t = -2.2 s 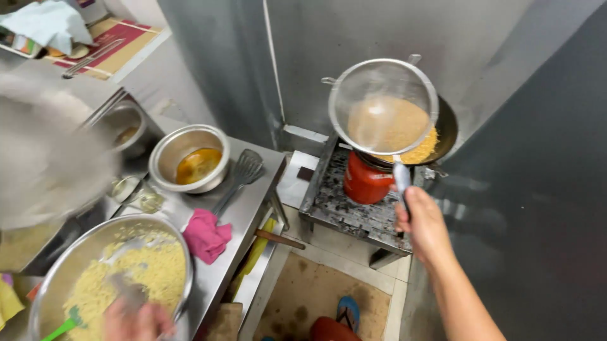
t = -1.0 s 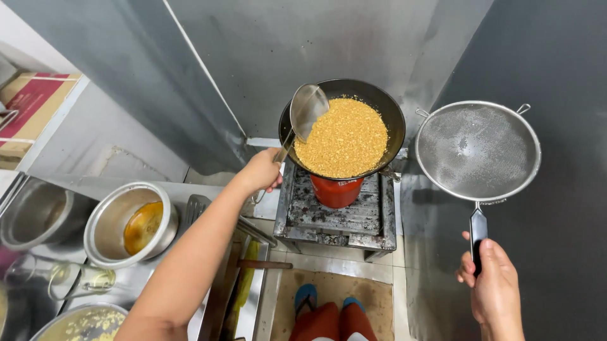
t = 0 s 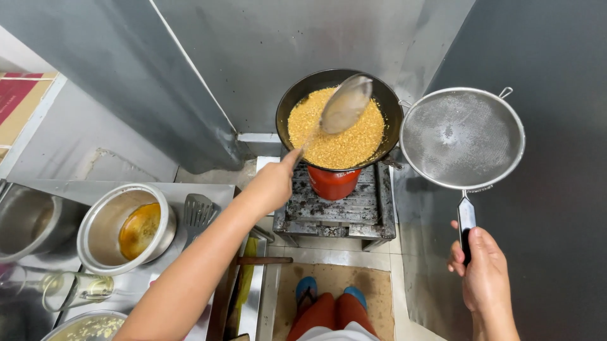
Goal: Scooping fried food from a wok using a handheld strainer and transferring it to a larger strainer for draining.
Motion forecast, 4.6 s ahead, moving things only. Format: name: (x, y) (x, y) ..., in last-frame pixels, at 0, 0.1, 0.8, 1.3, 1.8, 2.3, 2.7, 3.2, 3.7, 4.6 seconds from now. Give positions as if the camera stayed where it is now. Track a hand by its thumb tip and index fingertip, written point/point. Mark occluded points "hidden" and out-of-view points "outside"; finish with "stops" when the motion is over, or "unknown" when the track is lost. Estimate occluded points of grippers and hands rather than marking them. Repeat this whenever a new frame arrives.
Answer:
large mesh strainer with black handle: (463, 138) (463, 139) (480, 145) (500, 156) (487, 151) (480, 145) (479, 147) (475, 146) (456, 145) (440, 105)
small flat mesh skimmer: (346, 105) (357, 118) (312, 80) (363, 98) (346, 131) (318, 157) (340, 135) (353, 129) (356, 125) (311, 77)
left hand: (277, 184)/(298, 147) (286, 188)/(304, 154) (261, 146)/(279, 117) (289, 132)/(310, 117) (249, 150)/(293, 139) (205, 150)/(257, 144) (235, 146)/(268, 137) (264, 157)/(288, 143) (276, 163)/(296, 147) (220, 130)/(256, 101)
right hand: (476, 227)/(452, 224) (477, 227)/(453, 223) (490, 237)/(464, 231) (509, 251)/(480, 243) (498, 245)/(471, 238) (492, 240)/(466, 233) (492, 242)/(465, 235) (484, 242)/(458, 235) (462, 239)/(439, 232) (466, 187)/(443, 188)

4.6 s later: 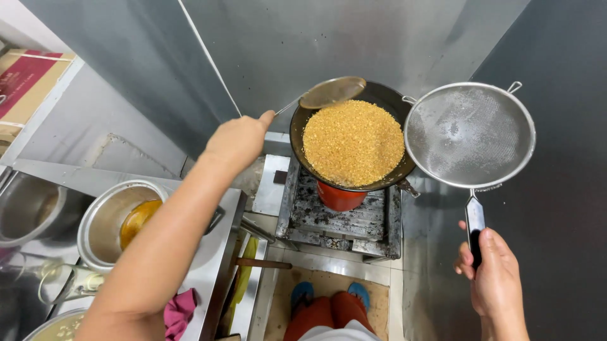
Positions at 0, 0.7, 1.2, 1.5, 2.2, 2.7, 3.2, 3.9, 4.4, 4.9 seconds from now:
large mesh strainer with black handle: (469, 135) (480, 135) (474, 135) (469, 135) (463, 131) (469, 133) (468, 134) (481, 135) (492, 136) (501, 132)
small flat mesh skimmer: (333, 93) (346, 115) (370, 134) (367, 121) (317, 106) (342, 117) (370, 131) (381, 141) (392, 146) (391, 131)
left hand: (231, 140)/(272, 111) (291, 173)/(298, 156) (291, 201)/(310, 171) (296, 199)/(308, 170) (269, 187)/(278, 152) (300, 187)/(302, 166) (306, 201)/(314, 174) (313, 210)/(320, 186) (325, 216)/(333, 189) (338, 205)/(344, 177)
right hand: (488, 228)/(461, 224) (496, 231)/(468, 226) (490, 231)/(463, 226) (487, 231)/(459, 227) (484, 226)/(457, 222) (488, 228)/(460, 224) (488, 231)/(460, 226) (499, 236)/(470, 230) (510, 240)/(479, 232) (517, 241)/(484, 232)

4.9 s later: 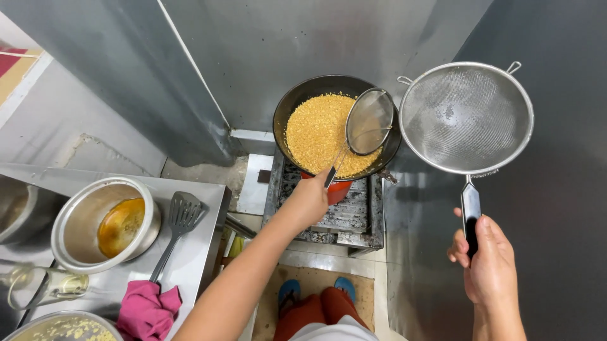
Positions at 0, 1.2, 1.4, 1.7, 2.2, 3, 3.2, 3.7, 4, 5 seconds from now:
large mesh strainer with black handle: (467, 118) (464, 122) (455, 121) (438, 119) (432, 119) (434, 119) (435, 120) (443, 120) stops
small flat mesh skimmer: (369, 121) (321, 111) (341, 117) (343, 110) (345, 120) (306, 85) (298, 95) (313, 123) (338, 119) (332, 119)
left hand: (321, 193)/(326, 167) (282, 173)/(285, 154) (281, 189)/(290, 162) (282, 189)/(291, 161) (289, 186)/(295, 163) (247, 173)/(263, 132) (248, 174)/(261, 139) (287, 179)/(292, 166) (290, 191)/(296, 165) (286, 192)/(290, 167)
right hand: (484, 216)/(456, 212) (481, 214)/(455, 211) (473, 211)/(447, 208) (458, 202)/(433, 202) (452, 201)/(427, 201) (455, 205)/(429, 203) stops

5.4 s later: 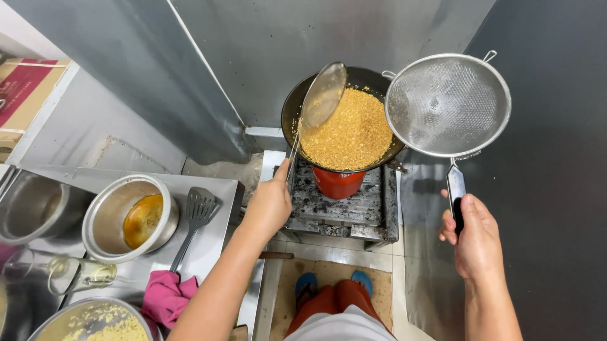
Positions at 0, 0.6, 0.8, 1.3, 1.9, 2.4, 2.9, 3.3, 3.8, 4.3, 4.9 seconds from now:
large mesh strainer with black handle: (449, 105) (446, 99) (448, 97) (460, 96) (477, 94) (461, 99) (447, 100) (459, 104) stops
small flat mesh skimmer: (323, 96) (302, 86) (294, 91) (320, 81) (369, 102) (336, 116) (310, 146) (316, 134) (308, 132) (314, 111) (348, 146)
left hand: (285, 185)/(285, 157) (278, 179)/(275, 154) (276, 178)/(272, 151) (286, 153)/(294, 123) (290, 152)/(319, 130) (240, 154)/(281, 135) (229, 118)/(260, 121) (247, 103)/(280, 112) (248, 83)/(268, 101) (247, 88)/(278, 98) (256, 132)/(284, 131)
right hand: (468, 192)/(442, 191) (465, 189)/(439, 188) (469, 186)/(442, 185) (482, 190)/(453, 188) (494, 193)/(464, 190) (481, 192)/(453, 190) (468, 192)/(442, 189) (477, 197)/(450, 195) stops

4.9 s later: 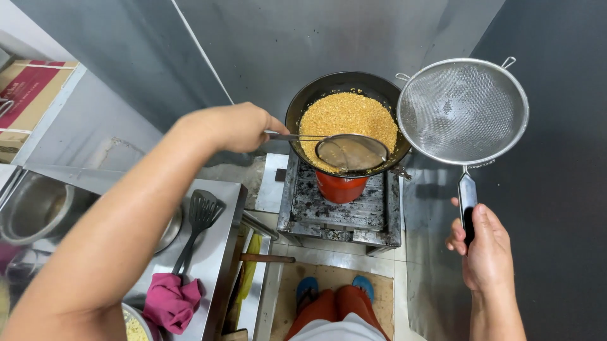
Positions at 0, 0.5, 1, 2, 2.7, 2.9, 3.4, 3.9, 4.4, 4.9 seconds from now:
large mesh strainer with black handle: (463, 112) (461, 109) (470, 113) (464, 115) (468, 120) (467, 119) (464, 118) (453, 118) (447, 121) (455, 122)
small flat mesh skimmer: (352, 152) (368, 134) (377, 127) (308, 86) (318, 100) (339, 103) (345, 102) (324, 96) (296, 99) (300, 102)
left hand: (261, 138)/(288, 137) (272, 155)/(297, 144) (297, 165)/(312, 150) (259, 178)/(270, 139) (279, 183)/(285, 151) (284, 189)/(295, 156) (287, 188)/(296, 157) (279, 193)/(283, 160) (277, 202)/(270, 171) (279, 205)/(274, 174)
right hand: (480, 205)/(453, 202) (480, 204)/(452, 201) (487, 207)/(458, 203) (483, 205)/(456, 202) (484, 208)/(457, 204) (483, 206)/(456, 203) (481, 205)/(454, 203) (473, 203)/(445, 202) (466, 205)/(440, 203) (471, 210)/(445, 206)

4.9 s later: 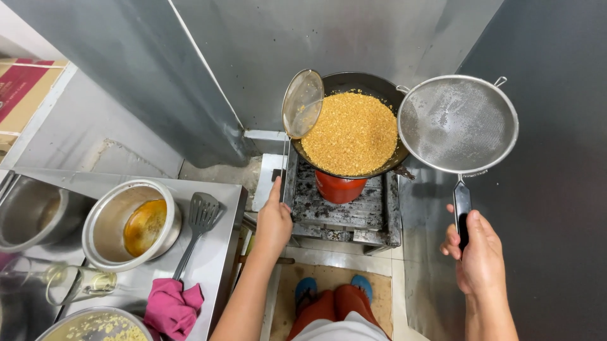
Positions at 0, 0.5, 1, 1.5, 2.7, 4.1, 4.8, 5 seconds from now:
large mesh strainer with black handle: (458, 124) (467, 131) (471, 129) (460, 122) (468, 129) (460, 130) (466, 127) (470, 126)
small flat mesh skimmer: (303, 104) (330, 83) (371, 131) (332, 80) (316, 104) (361, 121) (345, 135) (326, 94)
left hand: (282, 208)/(276, 177) (282, 169)/(294, 130) (277, 173)/(314, 153) (256, 155)/(280, 121) (267, 169)/(277, 144) (285, 199)/(301, 166) (262, 184)/(284, 163) (253, 172)/(275, 138)
right hand: (475, 211)/(449, 208) (484, 218)/(456, 214) (487, 216)/(459, 211) (479, 209)/(452, 207) (484, 214)/(458, 211) (479, 214)/(452, 212) (485, 214)/(456, 211) (488, 214)/(460, 211)

